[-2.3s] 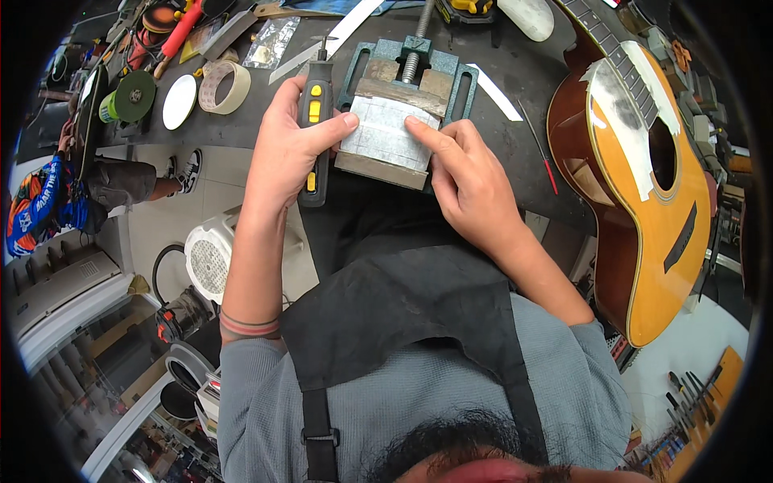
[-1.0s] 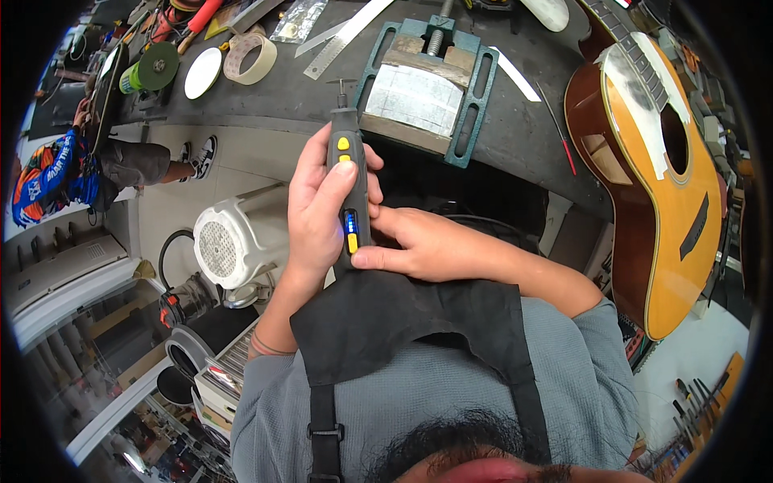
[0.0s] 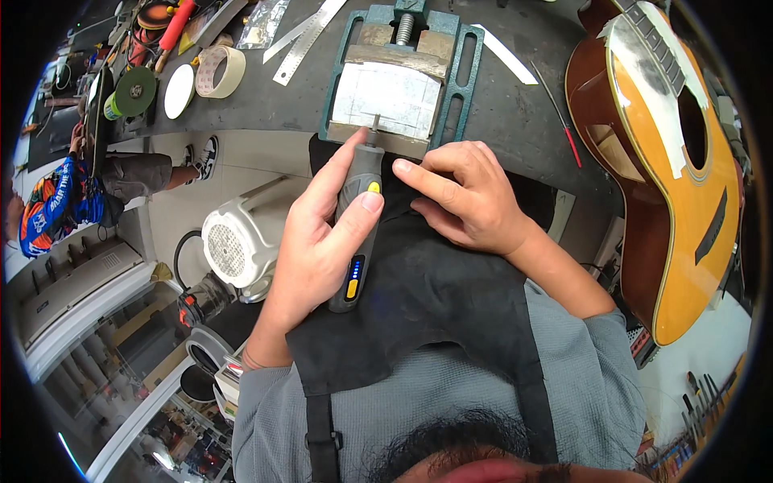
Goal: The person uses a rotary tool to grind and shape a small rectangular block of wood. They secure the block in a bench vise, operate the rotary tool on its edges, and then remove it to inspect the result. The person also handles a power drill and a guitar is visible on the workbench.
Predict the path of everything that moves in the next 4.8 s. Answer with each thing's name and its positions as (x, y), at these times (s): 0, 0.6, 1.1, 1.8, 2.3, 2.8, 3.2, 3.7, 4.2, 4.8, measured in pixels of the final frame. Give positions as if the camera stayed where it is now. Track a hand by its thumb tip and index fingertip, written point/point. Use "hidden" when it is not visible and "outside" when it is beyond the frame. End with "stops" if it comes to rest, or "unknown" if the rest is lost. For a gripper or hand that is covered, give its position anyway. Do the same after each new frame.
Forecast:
small cutting disc bit: (377, 117) (384, 117) (384, 119) (385, 118) (387, 117) stops
left hand: (376, 194)/(361, 141) (389, 197)/(362, 139) (391, 198)/(363, 141) unknown

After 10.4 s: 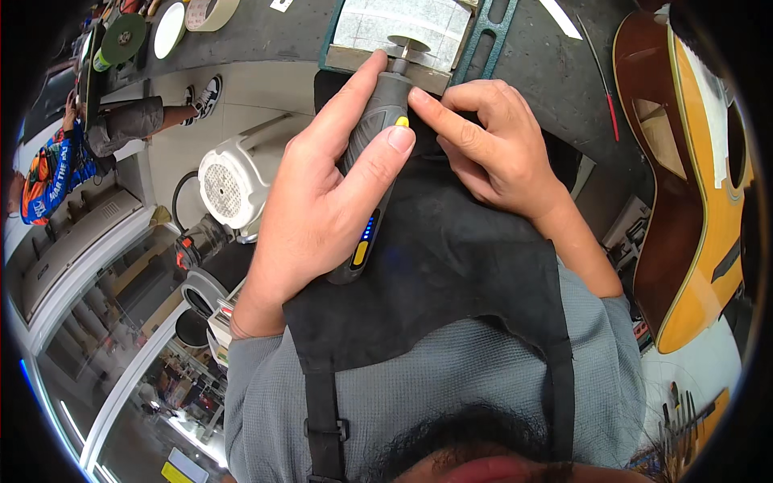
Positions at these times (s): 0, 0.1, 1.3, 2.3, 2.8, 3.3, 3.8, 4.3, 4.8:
gray and yellow rotary tool: (370, 171) (369, 172) (368, 172) (373, 173) (373, 174) (247, 141) (226, 88) (236, 60) (245, 39)
small cutting disc bit: (408, 43) (407, 44) hidden (409, 44) (412, 44) (279, 1) outside outside outside
right hand: (450, 139)/(406, 100) (450, 138)/(405, 99) (452, 138)/(403, 99) (454, 141)/(408, 99) (454, 142)/(408, 100) (467, 137)/(433, 104) (486, 124)/(462, 85) (484, 126)/(464, 85) (482, 130)/(462, 84)

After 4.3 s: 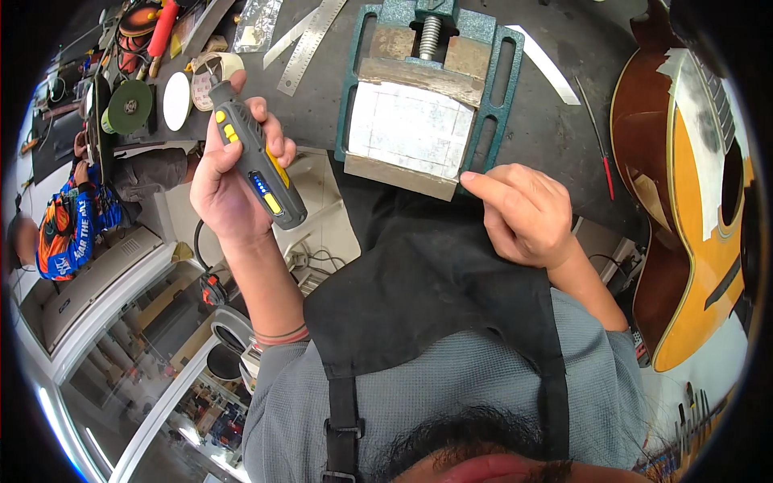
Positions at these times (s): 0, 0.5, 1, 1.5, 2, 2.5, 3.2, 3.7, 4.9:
gray and yellow rotary tool: (256, 157) (260, 134) (268, 118) (276, 114) (286, 173) (279, 205) (267, 116) (269, 118) (277, 122)
small cutting disc bit: (211, 66) (220, 43) (237, 29) (240, 30) (248, 80) (226, 126) hidden hidden hidden
left hand: (225, 148)/(245, 74) (229, 113)/(255, 56) (247, 85)/(273, 45) (258, 80)/(275, 43) (253, 133)/(285, 91) (241, 170)/(266, 133) (225, 78)/(264, 50) (223, 80)/(263, 52) (240, 83)/(265, 58)
right hand: (488, 201)/(468, 175) (486, 204)/(467, 174) (473, 196)/(437, 161) (474, 179)/(437, 149) (467, 177)/(500, 187) (516, 169)/(539, 184) (506, 160)/(538, 181) (511, 137)/(522, 151) (497, 165)/(514, 175)

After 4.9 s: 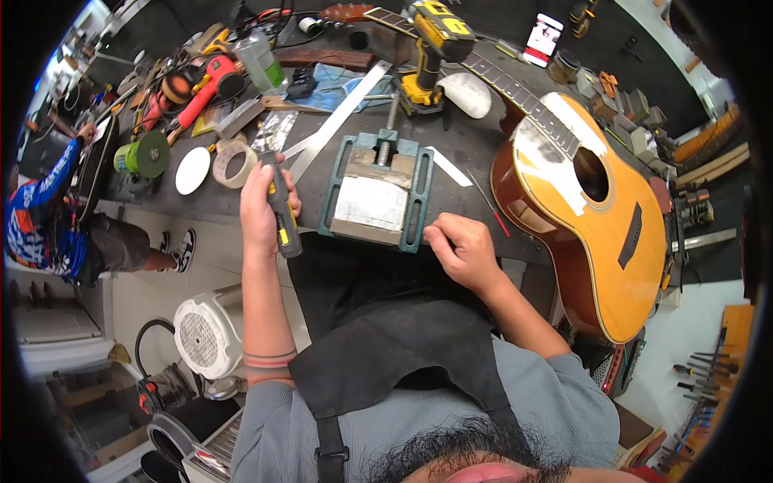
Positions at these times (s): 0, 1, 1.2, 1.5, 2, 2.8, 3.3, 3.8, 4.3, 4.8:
gray and yellow rotary tool: (280, 204) (359, 304) (367, 301) (391, 296) (451, 304) (433, 287) (341, 305) (352, 295) (362, 294) (364, 300)
small cutting disc bit: hidden (394, 276) (401, 278) (420, 270) (477, 283) (457, 208) (358, 238) (373, 250) (380, 251) (382, 259)
yellow and black pliers: hidden hidden hidden (695, 295) (667, 264) (706, 336) (434, 281) (403, 284) (401, 281) (409, 283)
left hand: (266, 166)/(282, 157) (370, 315)/(372, 278) (373, 315)/(379, 279) (392, 310)/(412, 273) (454, 318)/(468, 285) (449, 268)/(451, 234) (354, 290)/(357, 263) (365, 295)/(353, 267) (372, 297)/(355, 266) (378, 306)/(366, 274)
right hand: (427, 232)/(439, 239) (396, 288)/(400, 270) (403, 298)/(407, 273) (475, 303)/(475, 263) (662, 266)/(671, 272) (704, 337)/(706, 319) (441, 306)/(425, 288) (423, 307)/(425, 293) (420, 298)/(423, 281) (415, 299)/(415, 276)

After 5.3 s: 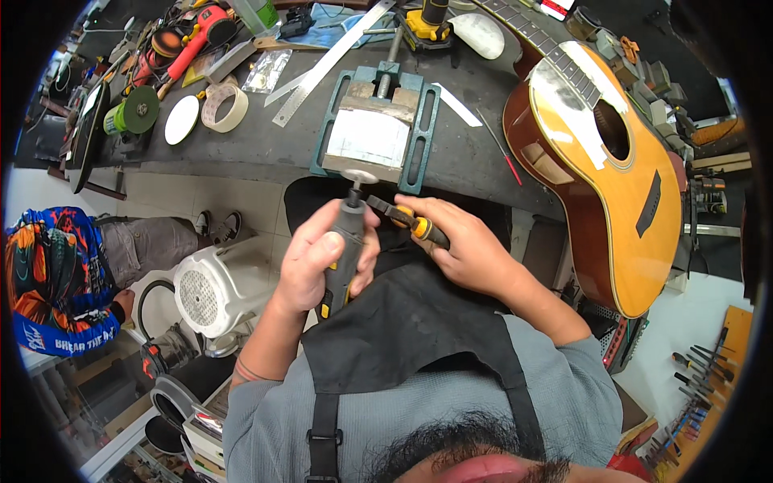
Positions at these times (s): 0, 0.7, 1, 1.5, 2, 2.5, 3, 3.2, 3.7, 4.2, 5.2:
gray and yellow rotary tool: (343, 257) (355, 244) (387, 265) (391, 268) (389, 272) (374, 259) (356, 245) (345, 239) (326, 230) (366, 253) (403, 280)
small cutting disc bit: (359, 176) (398, 202) (411, 222) (430, 254) (418, 248) hidden hidden hidden hidden hidden hidden
yellow and black pliers: (415, 225) (454, 116) (465, 128) stops
left hand: (333, 235)/(372, 220) (372, 254)/(379, 218) (393, 281)/(396, 245) (397, 285)/(397, 255) (396, 290)/(400, 257) (380, 278)/(385, 246) (368, 263)/(374, 221) (357, 254)/(359, 208) (339, 243)/(345, 202) (376, 266)/(392, 234) (405, 293)/(425, 256)
right hand: (417, 244)/(403, 208) (456, 142)/(467, 110) (421, 243)/(426, 231) (430, 268)/(434, 254) (425, 261)/(436, 255) (407, 249)/(413, 240) (379, 76)/(383, 68) (362, 36)/(370, 20) (364, 228)/(352, 215) (389, 240)/(415, 238) (428, 273)/(443, 269)

